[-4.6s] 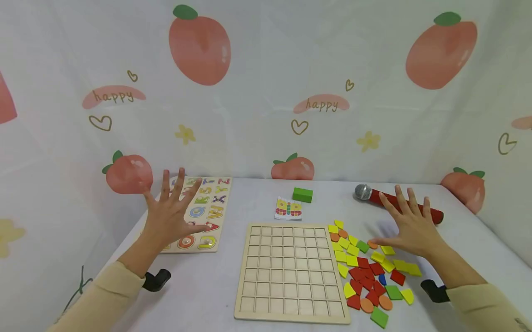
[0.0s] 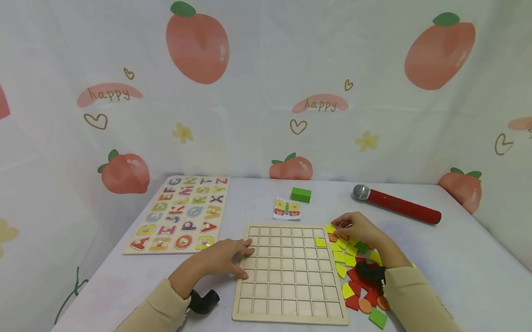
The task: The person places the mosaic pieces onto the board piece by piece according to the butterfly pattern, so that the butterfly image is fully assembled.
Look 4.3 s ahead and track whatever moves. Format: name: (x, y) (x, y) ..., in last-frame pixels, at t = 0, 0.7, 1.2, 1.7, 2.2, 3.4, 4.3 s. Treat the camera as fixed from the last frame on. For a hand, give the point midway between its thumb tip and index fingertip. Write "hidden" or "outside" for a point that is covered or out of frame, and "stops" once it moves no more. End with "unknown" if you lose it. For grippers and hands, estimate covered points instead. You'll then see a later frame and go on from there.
yellow square tile: (331, 229) (332, 225) (309, 236) (310, 241) stops
yellow quarter-circle tile: (335, 247) (335, 247) (335, 247) (335, 247) (335, 247) (335, 247) (308, 238)
right hand: (331, 230) (331, 224) (309, 234) (309, 239) (310, 240) (332, 249) (305, 236)

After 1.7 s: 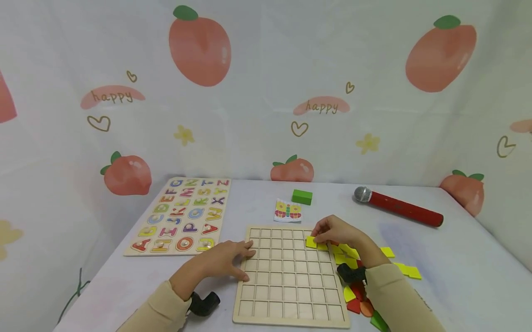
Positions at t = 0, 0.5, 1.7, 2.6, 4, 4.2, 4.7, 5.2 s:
yellow quarter-circle tile: (337, 250) (337, 250) (337, 249) (309, 239) (300, 245) stops
right hand: (311, 241) (312, 242) (334, 251) (307, 238) (318, 231) (325, 233) (331, 236) (331, 237)

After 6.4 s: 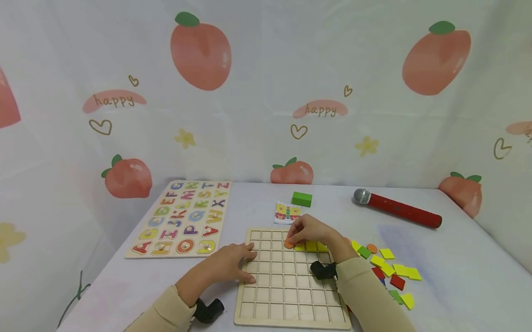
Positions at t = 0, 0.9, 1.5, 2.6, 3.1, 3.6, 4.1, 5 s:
yellow quarter-circle tile: (356, 245) (356, 245) (356, 245) (356, 245) (352, 245) (346, 239) (322, 237) (292, 240)
right hand: (286, 243) (286, 245) (287, 245) (351, 243) (353, 249) (343, 239) (319, 235) (288, 237)

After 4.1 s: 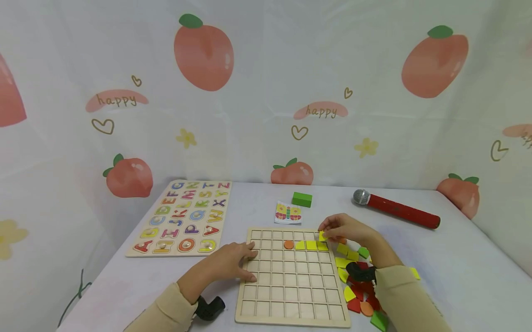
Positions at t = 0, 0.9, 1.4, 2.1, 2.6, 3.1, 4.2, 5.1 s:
yellow quarter-circle tile: (322, 236) (292, 240) (279, 242) stops
yellow square tile: (343, 249) (343, 249) (343, 249) (343, 249) (343, 249) (343, 249) (343, 248) (302, 233)
right hand: (319, 235) (289, 237) (274, 241) (273, 245) (279, 241) (315, 236) (342, 251) (301, 232)

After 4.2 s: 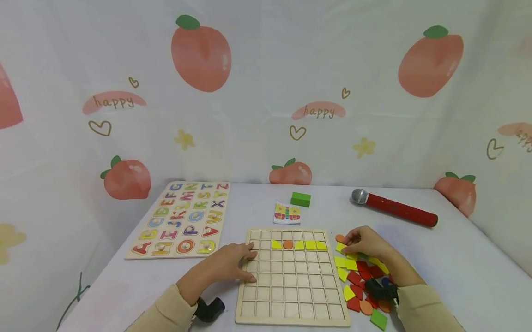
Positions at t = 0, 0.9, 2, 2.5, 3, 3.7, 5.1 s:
yellow square tile: (342, 247) (302, 233) (266, 242) stops
right hand: (341, 250) (300, 232) (264, 242) (264, 243) (264, 243) (284, 231) unknown

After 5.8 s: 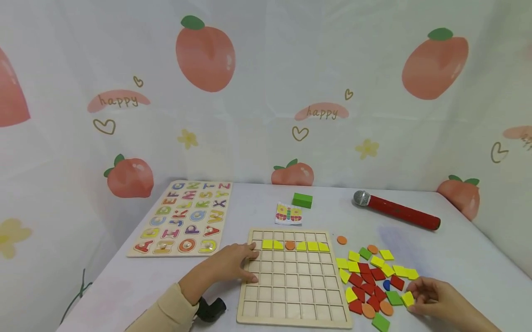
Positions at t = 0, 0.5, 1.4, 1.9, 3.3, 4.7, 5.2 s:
yellow quarter-circle tile: (408, 299) (400, 287) (313, 242) (269, 238) (256, 244) stops
right hand: (406, 302) (396, 284) (308, 239) (266, 235) (254, 239) (333, 256) (338, 265)

